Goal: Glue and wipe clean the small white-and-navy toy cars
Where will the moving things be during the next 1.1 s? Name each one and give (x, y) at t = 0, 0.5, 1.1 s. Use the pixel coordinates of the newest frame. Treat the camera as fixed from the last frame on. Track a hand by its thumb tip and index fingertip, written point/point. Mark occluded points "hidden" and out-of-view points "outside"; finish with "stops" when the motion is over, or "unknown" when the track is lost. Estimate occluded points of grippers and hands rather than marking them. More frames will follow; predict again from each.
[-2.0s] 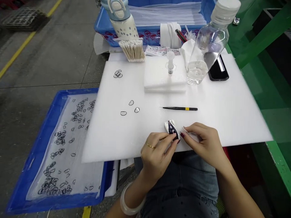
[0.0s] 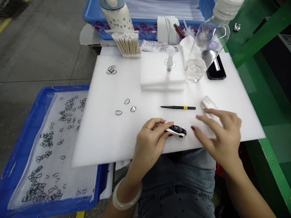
white-and-navy toy car: (177, 131) (176, 132) (274, 126)
left hand: (168, 130)/(173, 122) (164, 131)/(173, 124) (167, 136)/(175, 130)
right hand: (194, 125)/(197, 118) (178, 136)/(176, 124) (268, 123)/(277, 118)

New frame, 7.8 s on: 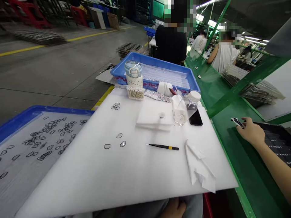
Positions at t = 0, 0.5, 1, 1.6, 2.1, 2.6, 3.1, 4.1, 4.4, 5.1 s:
white-and-navy toy car: (238, 123) (146, 192) (155, 171) (160, 167) (162, 167) (162, 163) (162, 163) (162, 164) (162, 170) (160, 168)
glue syringe: (161, 116) (161, 116) (161, 116) (155, 119) (178, 141) (190, 154) (189, 155) (193, 162) (195, 107) (160, 116)
right hand: (238, 125)/(242, 119) (159, 179)/(150, 176) (183, 138)/(182, 130) (154, 124)/(156, 119) (171, 147)/(165, 148) (212, 146)/(187, 164) (205, 148)/(185, 164) (207, 160)/(185, 176) (188, 102)/(175, 121) (187, 144)/(186, 140)

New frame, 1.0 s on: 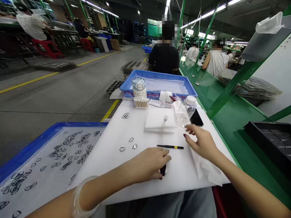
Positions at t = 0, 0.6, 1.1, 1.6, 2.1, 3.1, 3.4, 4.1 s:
white-and-navy toy car: (163, 169) (168, 165) (169, 163) (169, 159) (168, 159) (169, 160) (170, 167) (168, 165)
glue syringe: (165, 119) (160, 123) (179, 135) (191, 147) (190, 148) (195, 154) (191, 109) (163, 121)
left hand: (161, 175)/(169, 165) (165, 173)/(171, 158) (169, 169)/(170, 160) (169, 164)/(171, 158) (168, 163)/(170, 160) (170, 164)/(170, 157) (169, 175)/(170, 159) (153, 132)/(147, 121)
right hand: (185, 136)/(183, 130) (159, 128)/(160, 124) (174, 139)/(169, 142) (205, 136)/(189, 155) (199, 137)/(187, 155) (200, 144)/(188, 163) (183, 105)/(175, 121) (189, 142)/(189, 140)

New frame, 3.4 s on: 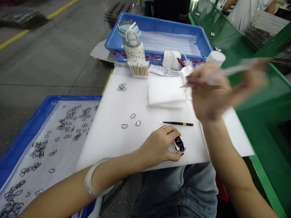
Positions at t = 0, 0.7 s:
glue syringe: (217, 74) (170, 93)
left hand: (178, 151)/(180, 136) (158, 107)/(150, 92)
right hand: (216, 61)/(194, 92) (203, 120)/(201, 116)

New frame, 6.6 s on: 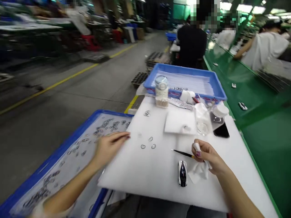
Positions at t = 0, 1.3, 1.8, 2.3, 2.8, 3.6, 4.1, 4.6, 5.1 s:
white wiping cloth: (199, 168) (222, 106) (226, 113) (226, 117) (225, 121) (228, 125) (233, 107) (229, 111) (252, 113)
clear plastic bottle with white cap: (212, 119) (212, 119) (212, 119) (212, 119) (212, 119) (212, 119) (212, 119) (214, 118) (267, 86)
left hand: (131, 135)/(133, 134) (164, 140)/(165, 135) (165, 139)/(164, 136) (167, 141)/(165, 135) (167, 141)/(165, 136) (167, 141)/(165, 137) (168, 140)/(166, 137) (167, 136)/(165, 136) (167, 146)/(167, 147)
right hand: (194, 151)/(199, 151) (215, 111)/(221, 112) (217, 108)/(221, 111) (216, 113)/(222, 113) (216, 108)/(221, 112) (217, 120)/(223, 114) (231, 101)/(225, 104) (226, 106)/(228, 97) (260, 90)/(251, 93)

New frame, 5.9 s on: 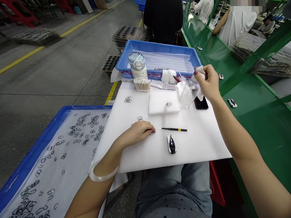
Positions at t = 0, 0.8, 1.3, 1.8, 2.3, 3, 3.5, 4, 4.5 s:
white-and-navy toy car: (232, 103) (232, 103) (232, 103) (240, 112) (222, 122) (215, 125) stops
white wiping cloth: (199, 82) (210, 112) (255, 120) (241, 123) (229, 123) (235, 147) (235, 152) (223, 154) (176, 146)
small black-rimmed window piece: hidden hidden hidden (148, 147) (147, 151) (146, 147) (154, 147) (161, 147) (168, 147)
left hand: (152, 130)/(155, 134) (151, 134)/(152, 135) (149, 134)/(151, 138) (150, 148)/(152, 147) (146, 154)/(145, 152) (145, 149)/(144, 146) (154, 149)/(154, 144) (161, 146)/(161, 144) (167, 146)/(168, 144)
right hand: (194, 70)/(198, 72) (199, 97)/(201, 99) (251, 101)/(260, 104) (235, 111)/(240, 112) (221, 125)/(226, 123) (231, 135)/(234, 140) (236, 141)/(238, 146) (226, 144)/(226, 148) (177, 150)/(172, 146)

